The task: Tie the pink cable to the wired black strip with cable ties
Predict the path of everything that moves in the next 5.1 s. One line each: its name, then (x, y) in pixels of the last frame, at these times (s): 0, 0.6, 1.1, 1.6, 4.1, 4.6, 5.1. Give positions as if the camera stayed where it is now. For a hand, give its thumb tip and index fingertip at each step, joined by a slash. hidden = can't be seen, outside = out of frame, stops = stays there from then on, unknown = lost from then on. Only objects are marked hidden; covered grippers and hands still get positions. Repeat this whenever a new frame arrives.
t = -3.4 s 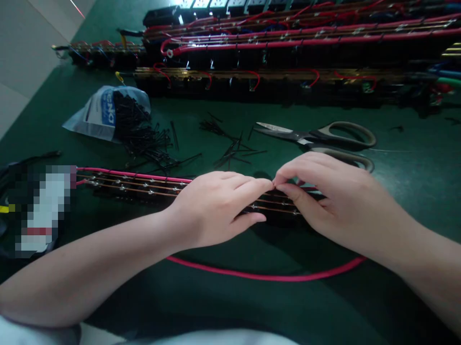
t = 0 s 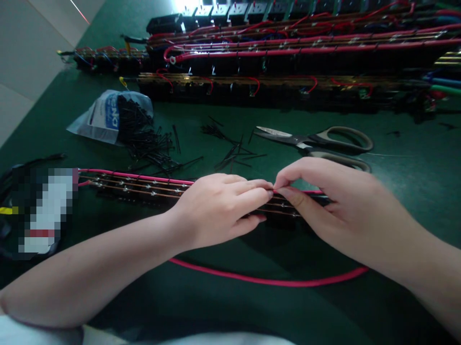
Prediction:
wired black strip: (174, 196) (175, 195) (177, 193) (179, 193) (185, 192) (236, 199) (198, 192)
black cable tie: (274, 189) (271, 175) (268, 175) (269, 175) (250, 162) stops
left hand: (263, 207)/(263, 200) (257, 203)/(261, 192) (257, 203)/(266, 188) (253, 204)/(267, 188) (257, 208)/(261, 194) (233, 175)/(240, 171) (202, 156)/(201, 160)
right hand: (285, 188)/(277, 195) (271, 207)/(267, 189) (274, 177)/(265, 184) (278, 174)/(275, 186) unknown

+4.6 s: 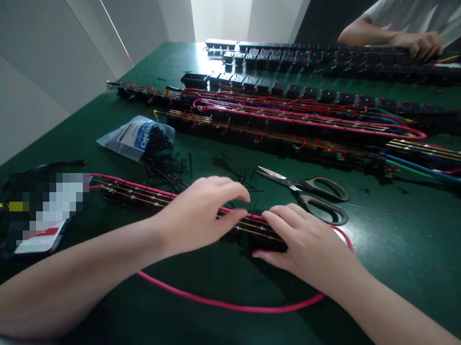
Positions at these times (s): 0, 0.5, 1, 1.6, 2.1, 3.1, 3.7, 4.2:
wired black strip: (234, 226) (202, 215) (204, 214) (207, 209) (187, 198) (183, 195) (195, 195) (190, 203)
pink cable: (256, 310) (256, 310) (256, 310) (256, 310) (256, 310) (253, 315) (281, 301) (278, 302)
left hand: (236, 205)/(242, 202) (209, 182)/(207, 186) (208, 179)/(208, 183) (210, 159)/(214, 156) (247, 209)/(252, 216) (248, 216)/(249, 218) (250, 265)/(249, 271) (251, 250)/(256, 262)
right hand: (254, 241)/(262, 225) (257, 231)/(261, 218) (257, 231)/(261, 216) (259, 227)/(265, 215) (259, 228)/(264, 213) (241, 215)/(247, 215) (249, 215)/(257, 215) (272, 233)/(266, 212)

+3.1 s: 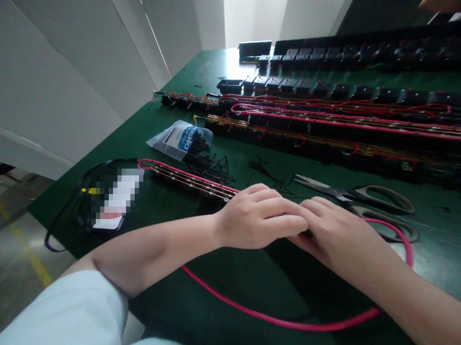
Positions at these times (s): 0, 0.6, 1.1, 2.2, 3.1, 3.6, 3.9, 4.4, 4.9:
wired black strip: (225, 196) (238, 197) (230, 204) (240, 210) (260, 221) (260, 221) (255, 214) (263, 214) (257, 214)
pink cable: (306, 327) (347, 319) (334, 321) (338, 303) stops
black cable tie: hidden hidden hidden (310, 255) (361, 224) (344, 225) (353, 227) (369, 234) (366, 240)
left hand: (302, 224)/(298, 226) (305, 274)/(302, 280) (303, 260)/(307, 273) (319, 255)/(296, 259) (263, 321)/(259, 315) (276, 262)/(285, 277) (341, 255)/(332, 236) (340, 261)/(328, 229) (335, 256)/(325, 229)
right hand: (284, 222)/(289, 223) (300, 224)/(306, 225) (325, 245)/(313, 223) (325, 261)/(311, 261) (370, 221)/(370, 224) (350, 222)/(349, 231) (358, 220)/(360, 228) (383, 235)/(376, 238) (376, 242)/(373, 246)

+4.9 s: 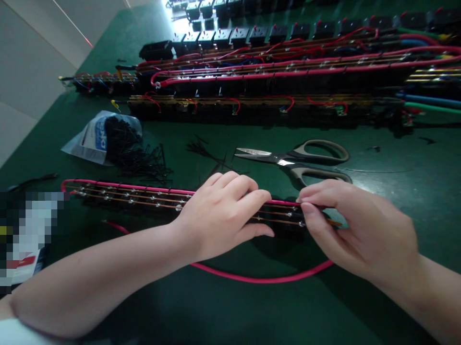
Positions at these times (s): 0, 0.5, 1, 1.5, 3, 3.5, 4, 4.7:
black cable tie: (295, 202) (270, 212) (276, 221) (271, 212) (281, 204) (281, 205) (281, 205) hidden
left hand: (273, 225)/(264, 198) (266, 216)/(266, 199) (266, 217)/(266, 198) (272, 223)/(264, 202) (267, 220)/(277, 199) (268, 218)/(282, 198) (268, 218)/(280, 200) (267, 218)/(287, 210)
right hand: (305, 202)/(300, 208) (288, 247)/(279, 257) (295, 257)/(285, 258) (281, 224)/(274, 229) (285, 208)/(282, 205) (281, 206)/(280, 200) (282, 206)/(280, 203) (283, 206)/(280, 205)

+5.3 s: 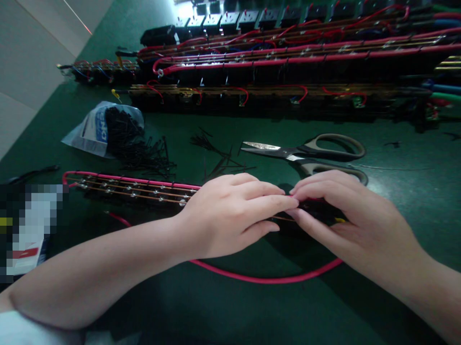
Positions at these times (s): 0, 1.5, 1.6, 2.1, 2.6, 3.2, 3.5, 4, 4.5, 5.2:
left hand: (279, 217)/(295, 203) (276, 217)/(288, 199) (275, 216)/(289, 199) (276, 215)/(289, 198) (276, 215)/(290, 197) (275, 216)/(289, 198) (274, 215)/(289, 199) (274, 214)/(288, 201) (273, 213)/(285, 201) (275, 215)/(288, 196)

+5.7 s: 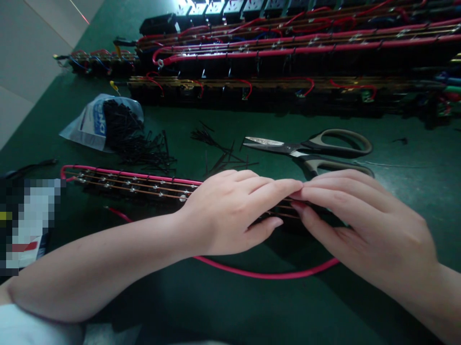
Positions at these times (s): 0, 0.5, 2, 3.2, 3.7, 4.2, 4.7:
right hand: (298, 201)/(290, 201) (300, 196)/(290, 198) (300, 206)/(298, 207) (305, 197)/(297, 199) (298, 197)/(295, 196) (302, 196)/(299, 195) (300, 198)/(304, 187)

